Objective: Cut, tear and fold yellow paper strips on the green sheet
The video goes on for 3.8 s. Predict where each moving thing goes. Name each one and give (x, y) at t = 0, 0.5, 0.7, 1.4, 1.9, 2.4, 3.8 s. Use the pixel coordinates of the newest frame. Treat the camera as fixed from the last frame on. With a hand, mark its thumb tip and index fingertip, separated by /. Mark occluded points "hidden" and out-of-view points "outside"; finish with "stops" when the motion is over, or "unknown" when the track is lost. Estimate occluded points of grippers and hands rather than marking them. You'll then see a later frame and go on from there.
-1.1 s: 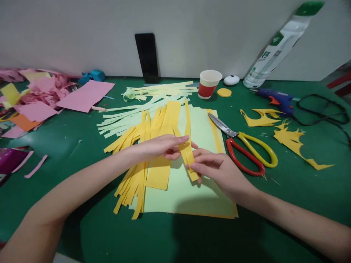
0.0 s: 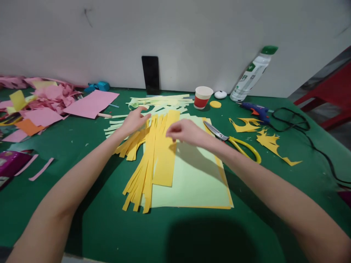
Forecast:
wide yellow paper strip: (167, 148) (167, 148) (168, 142) (190, 158) (197, 179) (190, 185) (186, 176)
left hand: (151, 115)/(148, 111) (153, 117)/(156, 120) (159, 120)/(159, 122) (193, 117)/(203, 138) (229, 155)/(246, 159) (224, 161)/(245, 167) (231, 129)/(231, 143)
right hand: (167, 136)/(166, 140) (172, 114)/(172, 111) (178, 112)/(178, 110) (212, 119)/(214, 121) (222, 121)/(219, 125) (240, 97)/(232, 115) (225, 129)/(224, 133)

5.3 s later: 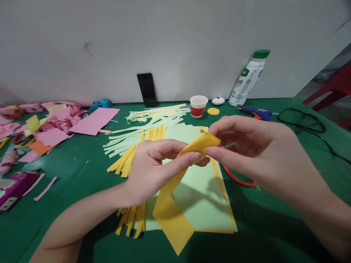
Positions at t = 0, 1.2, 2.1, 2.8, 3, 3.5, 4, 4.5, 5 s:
wide yellow paper strip: (166, 191) (168, 187) (186, 158) (187, 159) (187, 158) (186, 154) (196, 143) (221, 119) (237, 102)
left hand: (199, 155)/(205, 159) (204, 147)/(213, 161) (204, 151)/(210, 161) (203, 152)/(202, 167) (203, 152)/(202, 166) (204, 154)/(202, 162) (204, 151)/(202, 161) (203, 152)/(207, 161) (202, 155)/(206, 168)
right hand: (200, 156)/(208, 145) (214, 129)/(215, 137) (236, 101)/(238, 104) (240, 100)/(243, 101) (242, 97)/(247, 97) (244, 95)/(241, 96) (195, 136)/(197, 144) (226, 108)/(226, 108) (239, 95)/(255, 110)

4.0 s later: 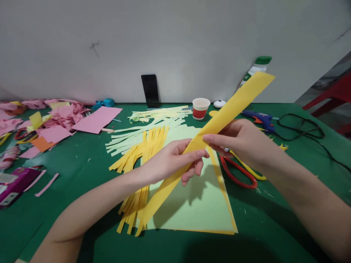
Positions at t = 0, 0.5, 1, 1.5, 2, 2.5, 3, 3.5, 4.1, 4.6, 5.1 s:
wide yellow paper strip: (201, 143) (226, 120) (242, 105) (265, 91) (247, 142) (151, 180) (167, 189) (168, 189) (174, 193) (176, 195) (177, 195)
left hand: (209, 151)/(207, 161) (208, 152)/(211, 161) (206, 155)/(211, 168) (202, 142)/(206, 155) (179, 116)/(189, 123) (176, 121)/(181, 127) (198, 171)/(214, 172) (215, 162)/(216, 184) (215, 168)/(218, 189) (220, 175)/(217, 190) (216, 169)/(221, 194)
right hand: (200, 136)/(202, 144) (231, 111)/(231, 111) (244, 99)/(259, 113) (217, 119)/(217, 129) (203, 133)/(211, 151) (199, 127)/(194, 131) (198, 147)/(202, 151) (204, 156)/(212, 160) (206, 161)/(218, 164) (204, 155)/(217, 161) (204, 153)/(215, 159)

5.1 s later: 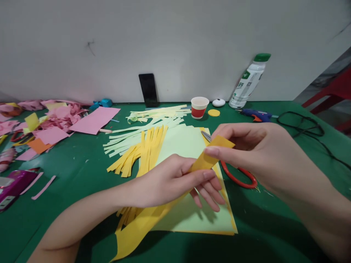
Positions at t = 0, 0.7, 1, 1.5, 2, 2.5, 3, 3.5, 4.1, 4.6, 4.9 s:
wide yellow paper strip: (174, 197) (188, 183) (190, 185) (191, 182) (192, 189) (196, 184) (200, 188) (197, 183) (189, 178) (196, 180) (194, 183)
left hand: (215, 170)/(220, 196) (214, 170)/(205, 190) (214, 172)/(214, 196) (218, 169)/(214, 196) (213, 176)/(227, 207) (220, 177)/(205, 197) (225, 184)/(205, 208) (227, 174)/(217, 212) (209, 166)/(212, 198) (220, 171)/(216, 209) (219, 180)/(211, 221)
right hand: (201, 153)/(213, 160) (225, 117)/(230, 128) (228, 118)/(232, 128) (231, 116)/(237, 128) (232, 117)/(236, 127) (233, 116)/(237, 126) (230, 122)/(235, 127) (225, 142)/(221, 135) (202, 161)/(193, 163) (222, 133)/(224, 141) (242, 104)/(248, 112)

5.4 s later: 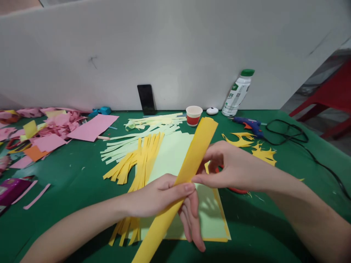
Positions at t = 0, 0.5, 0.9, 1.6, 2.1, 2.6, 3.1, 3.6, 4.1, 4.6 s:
left hand: (198, 183)/(192, 217) (201, 182)/(194, 216) (203, 185)/(192, 218) (205, 189)/(191, 223) (200, 183)/(190, 217) (199, 182)/(190, 213) (196, 179)/(191, 211) (201, 185)/(191, 220) (203, 186)/(190, 220) (195, 179)/(191, 208)
right hand: (194, 179)/(190, 182) (196, 176)/(190, 181) (204, 161)/(191, 158) (219, 141)/(220, 142) (222, 125)/(221, 124) (189, 177)/(187, 183) (193, 171)/(188, 176) (213, 146)/(210, 148) (234, 116)/(234, 117) (184, 165)/(178, 170)

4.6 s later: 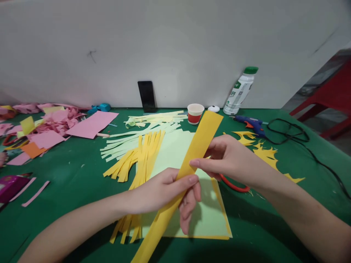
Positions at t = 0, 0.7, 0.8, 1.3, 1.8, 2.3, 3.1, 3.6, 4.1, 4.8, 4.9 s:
wide yellow paper strip: (181, 183) (202, 158) (207, 154) (215, 147) (222, 131) (218, 130) (211, 127) (220, 141) (216, 147) (227, 120) (238, 112)
left hand: (198, 177)/(196, 207) (203, 179)/(195, 204) (204, 180)/(195, 205) (203, 183)/(191, 206) (202, 182)/(188, 207) (198, 179)/(187, 206) (201, 181)/(186, 208) (208, 189)/(189, 212) (208, 190)/(189, 213) (204, 184)/(192, 211) (205, 187)/(194, 213)
right hand: (188, 163)/(181, 168) (217, 127)/(219, 133) (222, 122)/(224, 127) (229, 119)/(232, 122) (223, 129)/(218, 135) (194, 174)/(191, 180) (197, 162)/(200, 164) (237, 118)/(248, 123) (224, 127)/(223, 134) (220, 122)/(219, 145) (233, 108)/(226, 126)

